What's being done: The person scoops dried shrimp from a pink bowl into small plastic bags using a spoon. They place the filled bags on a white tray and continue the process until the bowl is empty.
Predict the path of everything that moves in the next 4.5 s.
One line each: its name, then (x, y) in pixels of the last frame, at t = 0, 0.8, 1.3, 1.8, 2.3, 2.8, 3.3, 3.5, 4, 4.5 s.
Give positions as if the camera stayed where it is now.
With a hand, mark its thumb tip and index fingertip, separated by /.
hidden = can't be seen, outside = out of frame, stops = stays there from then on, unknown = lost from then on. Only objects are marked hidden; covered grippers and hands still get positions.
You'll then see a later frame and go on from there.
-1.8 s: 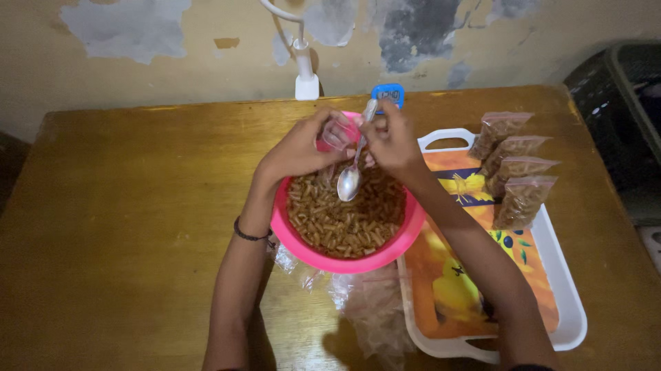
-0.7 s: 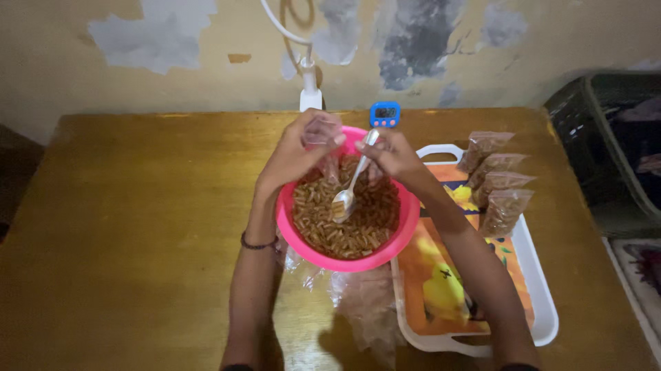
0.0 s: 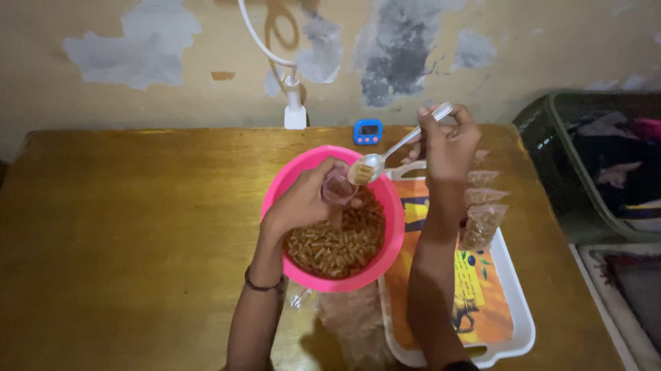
metal spoon: (398, 145) (396, 145) (341, 190) (340, 199) (349, 192) (392, 158) (383, 157) (405, 153) (395, 156) (334, 203)
small clear zip bag: (338, 194) (313, 169) (313, 181) (312, 187) (312, 188) (330, 205) (328, 198) (320, 189) (315, 187) (315, 183)
left hand: (344, 217)/(351, 175) (329, 165)/(310, 143) (324, 187)/(315, 155) (332, 187)/(321, 180) (327, 189)/(322, 179) (331, 221)/(342, 197) (335, 207)/(339, 186) (333, 189)/(323, 178) (333, 190)/(323, 175) (329, 180)/(323, 178)
right hand: (422, 110)/(431, 108) (419, 107)/(414, 119) (333, 169)/(334, 173) (332, 187)/(342, 191) (348, 168)/(349, 168) (404, 130)/(407, 131) (396, 135)/(401, 134) (423, 126)/(422, 127) (413, 132)/(411, 134) (333, 190)/(329, 184)

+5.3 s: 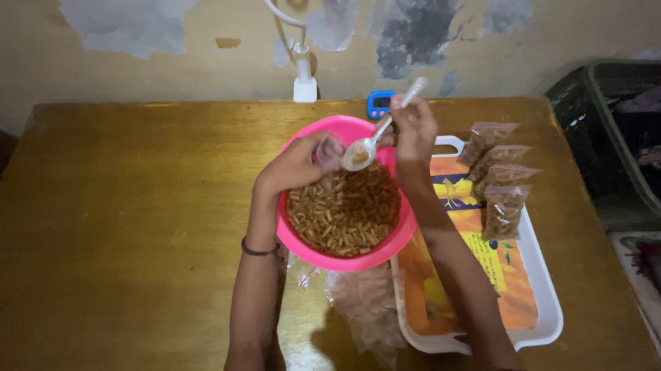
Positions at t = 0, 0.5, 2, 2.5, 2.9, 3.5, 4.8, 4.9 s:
metal spoon: (383, 127) (406, 114) (386, 126) (397, 118) (354, 162) (350, 174) (355, 151) (347, 164)
small clear zip bag: (329, 162) (328, 157) (334, 175) (329, 160) (325, 154) stops
left hand: (342, 163)/(341, 153) (342, 162)/(338, 156) (345, 190)/(347, 167) (345, 166)/(343, 160) (340, 152)/(335, 150) stops
right hand: (398, 103)/(395, 103) (418, 102)/(426, 91) (397, 105)/(401, 102) (407, 102)/(407, 100) (350, 146)/(355, 135) (347, 156)/(347, 144) (358, 137)/(364, 128) (343, 152)/(349, 152)

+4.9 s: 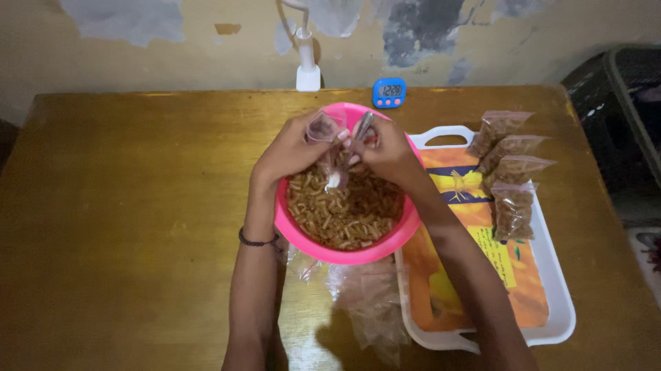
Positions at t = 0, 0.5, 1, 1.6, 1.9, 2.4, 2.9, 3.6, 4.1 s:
metal spoon: (350, 153) (353, 159) (392, 116) (404, 107) (401, 109) (345, 170) (363, 144) (400, 110) (413, 100)
small clear zip bag: (325, 140) (324, 141) (332, 164) (329, 153) (323, 140) (322, 135) (325, 144) (336, 158) (327, 145)
left hand: (344, 136)/(339, 134) (343, 139)/(335, 136) (348, 178)/(352, 152) (349, 157)/(345, 150) (339, 136)/(335, 131) (338, 130)/(333, 125) (344, 145)/(340, 135) (352, 173)/(340, 156) (346, 145)/(340, 142)
right hand: (346, 140)/(353, 140) (350, 141)/(351, 130) (403, 93)/(416, 85) (413, 93)/(438, 80) (410, 86)/(423, 82) (336, 161)/(342, 151) (362, 121)/(367, 111) (407, 86)/(426, 79) (426, 85)/(450, 72)

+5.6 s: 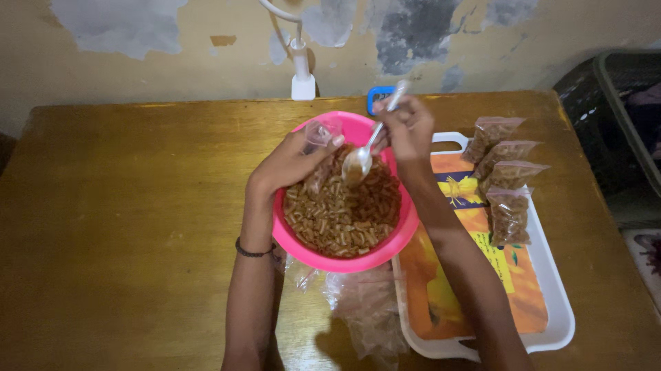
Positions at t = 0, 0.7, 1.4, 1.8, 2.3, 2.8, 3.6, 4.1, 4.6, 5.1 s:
metal spoon: (375, 134) (391, 118) (364, 136) (360, 144) (349, 171) (359, 156) (390, 123) (357, 144) (347, 165) (372, 140)
left hand: (343, 140)/(342, 131) (347, 169)/(339, 157) (341, 153)/(341, 142) (342, 153)/(341, 143) (335, 153)/(336, 135) (341, 157)/(337, 145) (348, 164)/(339, 147) (337, 149)/(326, 141) (336, 150)/(327, 142) (333, 163)/(336, 148)
right hand: (376, 109)/(382, 104) (397, 104)/(417, 95) (359, 117)/(387, 79) (358, 123)/(370, 94) (343, 154)/(343, 132) (362, 128)/(366, 107) (407, 110)/(445, 91) (358, 124)/(368, 102) (350, 138)/(350, 125) (390, 100)/(397, 89)

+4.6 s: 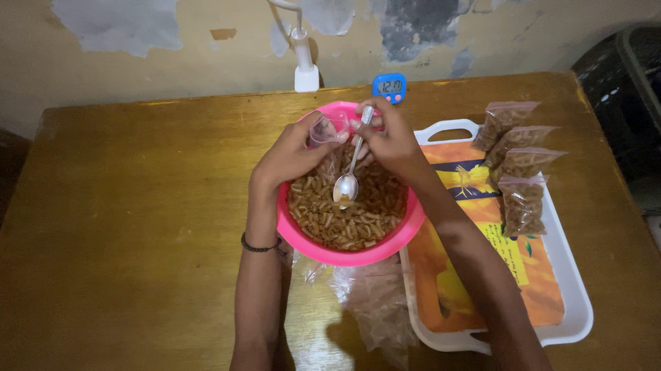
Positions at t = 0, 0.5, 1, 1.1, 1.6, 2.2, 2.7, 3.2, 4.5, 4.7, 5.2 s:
metal spoon: (355, 157) (380, 130) (393, 113) (389, 116) (391, 111) (357, 159) (374, 142) (388, 118) (364, 126) stops
small clear zip bag: (327, 141) (333, 145) (336, 155) (336, 154) (329, 142) (327, 139) (332, 148) (338, 157) (335, 151) (334, 141) (331, 142)
left hand: (343, 141)/(334, 133) (341, 155)/(343, 139) (353, 164)/(349, 145) (353, 161)/(347, 142) (340, 139)/(333, 134) (341, 134)/(332, 130) (347, 145)/(339, 141) (352, 163)/(344, 151) (342, 177)/(320, 125) (344, 168)/(320, 114) (347, 164)/(347, 135)
right hand: (358, 128)/(357, 115) (398, 87)/(406, 75) (419, 86)/(442, 68) (411, 97)/(437, 80) (407, 86)/(424, 70) (357, 128)/(359, 125) (386, 97)/(388, 95) (410, 89)/(429, 73) (366, 119)/(368, 119) (359, 124)/(362, 126) (369, 122)/(367, 124)

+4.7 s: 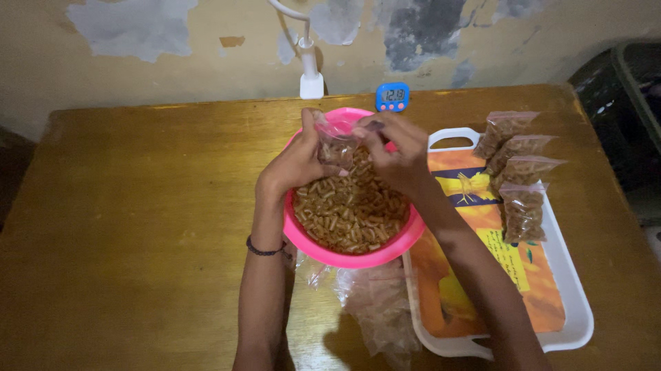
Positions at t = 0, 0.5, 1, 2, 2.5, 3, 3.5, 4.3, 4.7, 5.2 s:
metal spoon: (359, 131) (363, 131) (427, 108) (356, 161) (399, 128) (391, 117) (395, 116) (352, 164) (356, 164) (412, 121)
small clear zip bag: (336, 145) (334, 146) (333, 136) (325, 136) (337, 150) (344, 159) (340, 147) (332, 137) (329, 137) (341, 152)
left hand: (346, 172)/(323, 119) (349, 168)/(349, 140) (335, 146)/(332, 122) (349, 139)/(336, 117) (348, 165)/(344, 141) (356, 179)/(358, 143) (346, 168)/(338, 136) (348, 147)/(332, 127) (344, 142)/(330, 124) (345, 166)/(352, 144)
right hand: (361, 129)/(364, 131) (371, 128)/(369, 129) (459, 87)/(446, 89) (361, 133)/(363, 127) (419, 92)/(429, 85) (404, 103)/(429, 85) (421, 86)/(428, 82) (354, 143)/(352, 142) (358, 135)/(357, 138) (431, 86)/(430, 83)

